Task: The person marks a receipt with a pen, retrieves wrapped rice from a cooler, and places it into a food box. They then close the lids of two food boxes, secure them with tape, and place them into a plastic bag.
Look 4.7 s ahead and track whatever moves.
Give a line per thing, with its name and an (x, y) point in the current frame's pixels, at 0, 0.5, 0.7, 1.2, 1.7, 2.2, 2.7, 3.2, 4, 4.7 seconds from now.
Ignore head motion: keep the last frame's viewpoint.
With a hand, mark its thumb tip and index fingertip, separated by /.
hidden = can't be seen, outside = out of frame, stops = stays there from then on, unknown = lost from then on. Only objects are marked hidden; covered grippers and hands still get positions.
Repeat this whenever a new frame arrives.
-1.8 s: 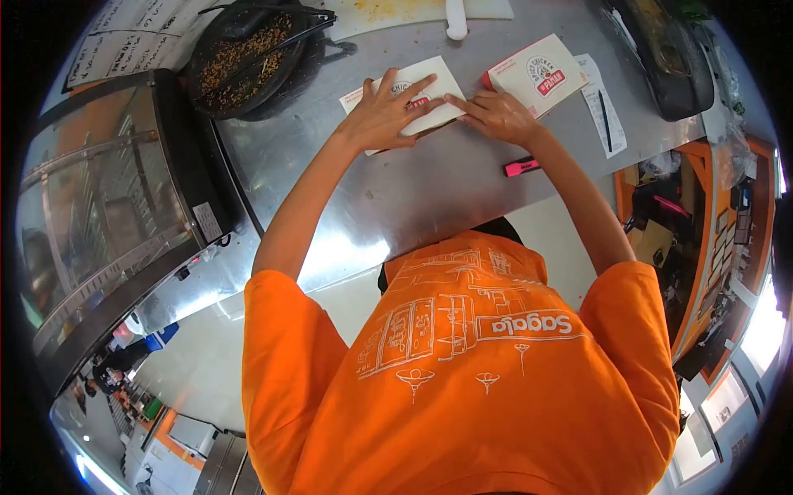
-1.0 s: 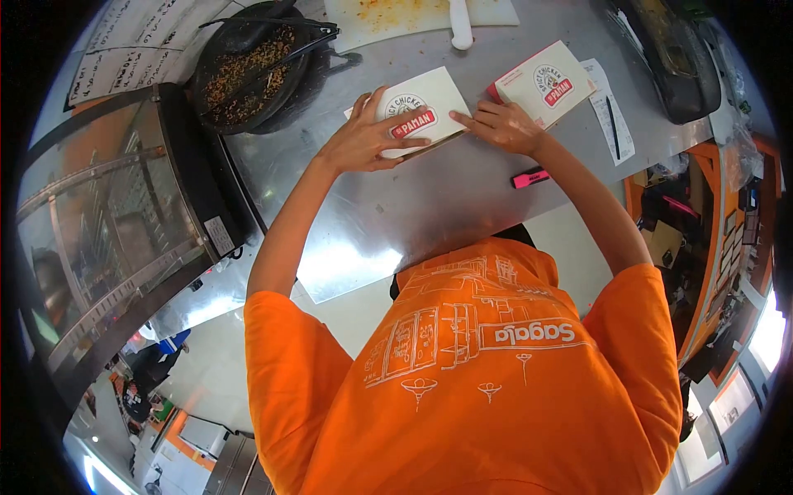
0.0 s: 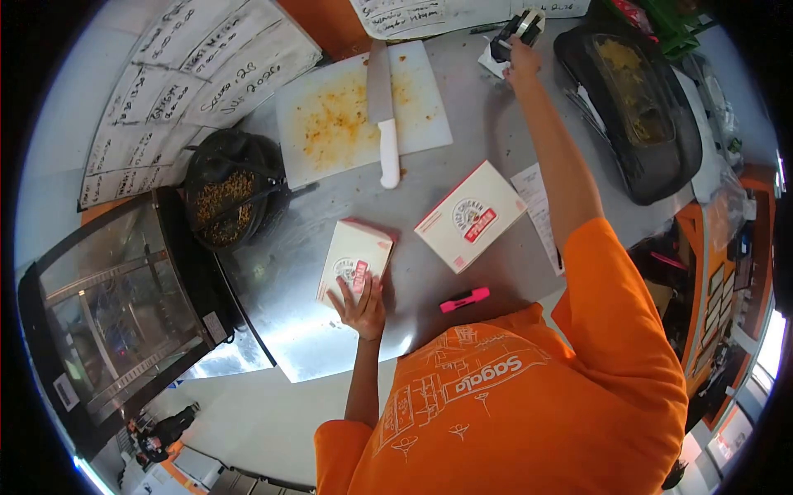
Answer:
clear plastic carrier bag: hidden hidden hidden hidden hidden hidden hidden hidden (692, 119) (678, 105)
piece of clear tape: hidden (496, 60) (501, 61) (375, 294) (375, 284) hidden hidden hidden hidden hidden
left hand: (374, 287)/(375, 276) (375, 287)/(375, 275) (375, 287)/(374, 277) (375, 291)/(371, 294) (371, 299)/(365, 290) (378, 293)/(368, 282) (437, 310)/(439, 294) unknown
right hand: (514, 39)/(511, 40) (493, 57)/(495, 60) (499, 62)/(500, 66) (379, 287)/(379, 288) (376, 286)/(382, 289) (389, 282)/(400, 279) (668, 244)/(661, 236) (740, 216)/(744, 215) (689, 117)/(694, 120) (684, 101)/(686, 97)

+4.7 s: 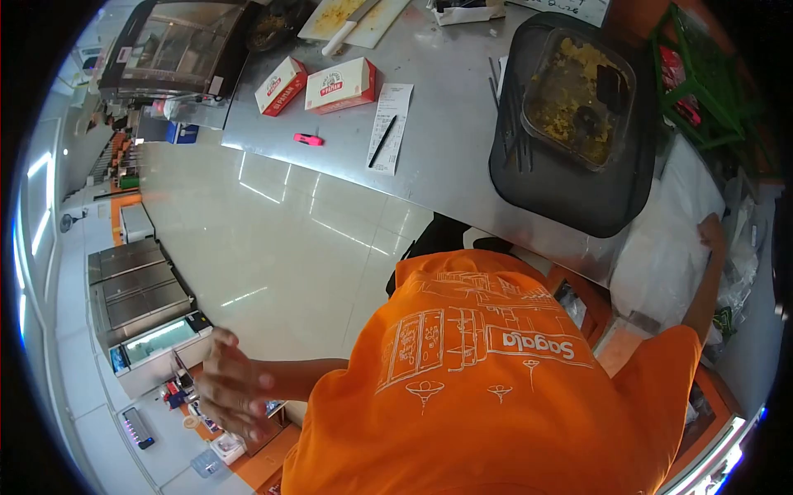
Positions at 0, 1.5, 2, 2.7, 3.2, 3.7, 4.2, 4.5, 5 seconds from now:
clear plastic carrier bag: (688, 217) (713, 242) (694, 217) (331, 166) (368, 170) (419, 203) (420, 204) (403, 214) (386, 213)
left hand: (264, 440)/(262, 437) (284, 304)/(277, 289) (567, 236)/(584, 148) (300, 135)/(325, 124) (292, 162)/(340, 144) (365, 176)/(366, 183) (414, 213)/(408, 218) (394, 207)/(393, 213) (327, 186)/(329, 185)
right hand: (698, 217)/(703, 219) (745, 234)/(747, 232) unknown

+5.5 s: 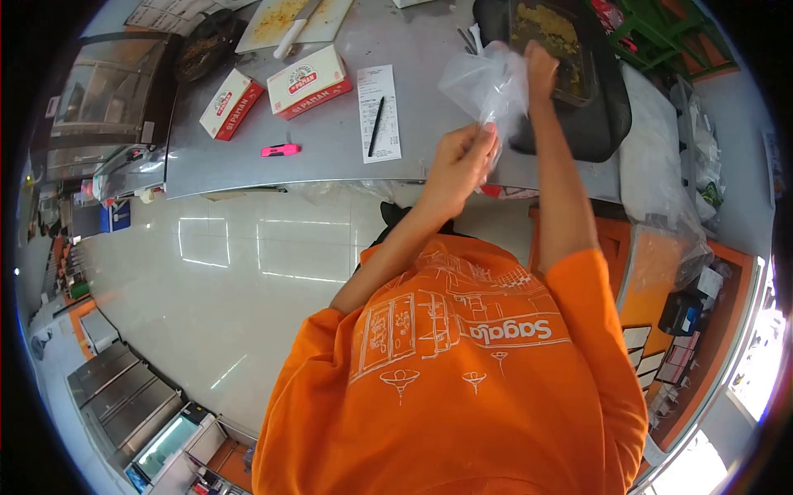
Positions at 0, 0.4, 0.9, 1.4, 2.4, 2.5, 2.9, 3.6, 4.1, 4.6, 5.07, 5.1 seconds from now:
white and red food box: (309, 82) (309, 82) (309, 82) (309, 82) (299, 82) (302, 75) outside (285, 89) (290, 69) (282, 67) (295, 70) (295, 74)
clear plastic carrier bag: (487, 89) (400, 83) (326, 177) (248, 129) (218, 171) (216, 169) (232, 80) (266, 84) (284, 66) (273, 73) (285, 73) (287, 77)
left hand: (494, 144)/(495, 162) (379, 162)/(326, 131) (245, 224)/(263, 212) (218, 167)/(211, 161) (219, 187)/(193, 174) (218, 176)/(194, 162) (208, 75)/(214, 69) (244, 109)/(245, 105) (265, 122)/(261, 97) (282, 104)/(261, 100) (294, 105)/(294, 103) (298, 107)/(299, 105)
right hand: (523, 46)/(529, 48) (444, 28)/(456, 20) (388, 97)/(381, 86) (308, 100)/(294, 67) (306, 92)/(267, 77) (305, 81)/(270, 65) (275, 14)/outside (299, 98)/(263, 82) (302, 82)/(273, 69) (275, 83)/(266, 51) (299, 91)/(273, 66) (299, 93)/(274, 69)

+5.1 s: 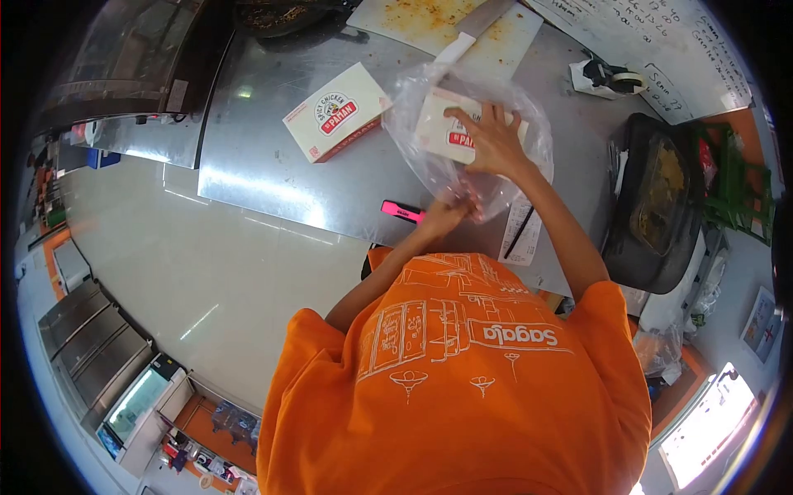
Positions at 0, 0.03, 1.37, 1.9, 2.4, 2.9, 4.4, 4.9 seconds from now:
white and red food box: (337, 113) (337, 113) (437, 139) (466, 119) stops
white and red food box: (468, 129) (466, 134) hidden (465, 162) stops
clear plastic carrier bag: (468, 139) (466, 142) (449, 135) (487, 154) (491, 141) (495, 125) hidden hidden
left hand: (473, 197)/(471, 191) (476, 202)/(474, 194) (377, 138)/(378, 97) (493, 153)/(510, 127) unknown
right hand: (472, 167)/(450, 113) (471, 169)/(449, 117) (448, 183)/(439, 116) (538, 156)/(555, 141) unknown

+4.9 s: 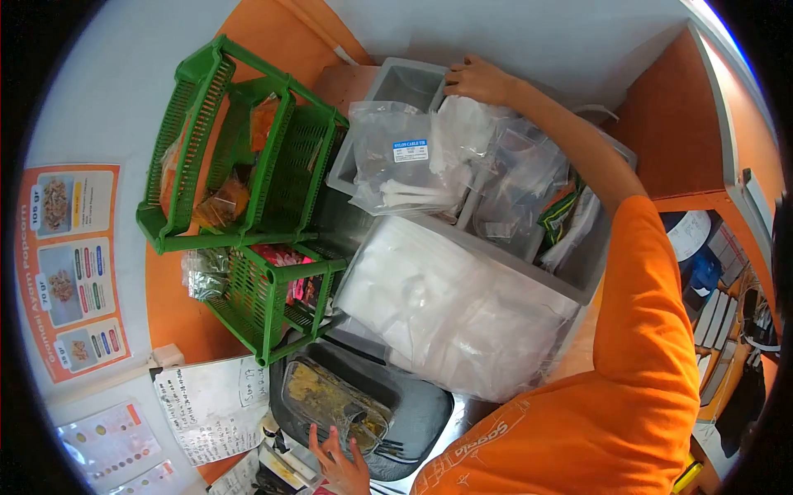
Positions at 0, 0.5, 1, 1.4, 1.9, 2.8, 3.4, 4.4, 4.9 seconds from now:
clear plastic carrier bag: hidden hidden (315, 493) (315, 493) (315, 493) (315, 493) outside outside (341, 469)
small clear plastic packet: (468, 121) (484, 112) (476, 44) (458, 111) (410, 127) outside outside hidden hidden
left hand: (350, 443)/(331, 427) (363, 446)/(347, 431) (374, 457)/(357, 447) (386, 460)/(368, 447) (399, 455)/(354, 445) outside outside outside outside
right hand: (458, 94)/(448, 91) (482, 81)/(465, 82) outside (445, 89)/(445, 77) (350, 281)/(338, 255) outside outside outside outside

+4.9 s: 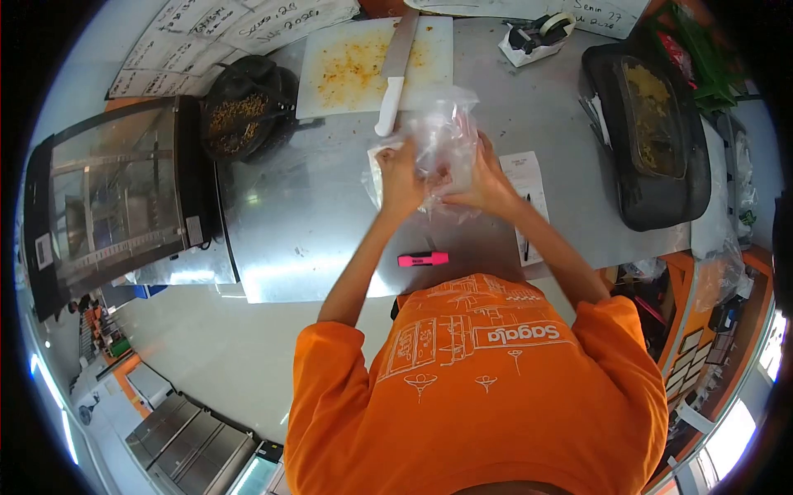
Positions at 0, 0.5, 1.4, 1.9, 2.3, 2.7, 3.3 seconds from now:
white and red food box: (421, 171) (421, 171) (481, 284) (441, 166) (407, 193) stops
clear plastic carrier bag: (431, 155) (437, 207) (479, 277) (424, 179) (380, 193) (390, 194) (398, 186)
cable tie with white tag: (600, 119) (600, 119) (600, 119) (600, 119) (593, 101) (504, 117) (433, 163)
left hand: (442, 178)/(424, 146) (448, 170)/(449, 129) (573, 227)/(585, 217) (496, 185)/(501, 178) (387, 172)/(376, 155) (410, 169)/(391, 155) (417, 169)/(407, 156)
right hand: (441, 202)/(461, 122) (445, 179)/(439, 173) (503, 163)/(466, 138) (512, 176)/(492, 179) (596, 115)/(600, 110) (512, 128)/(516, 120) (438, 170)/(439, 160)

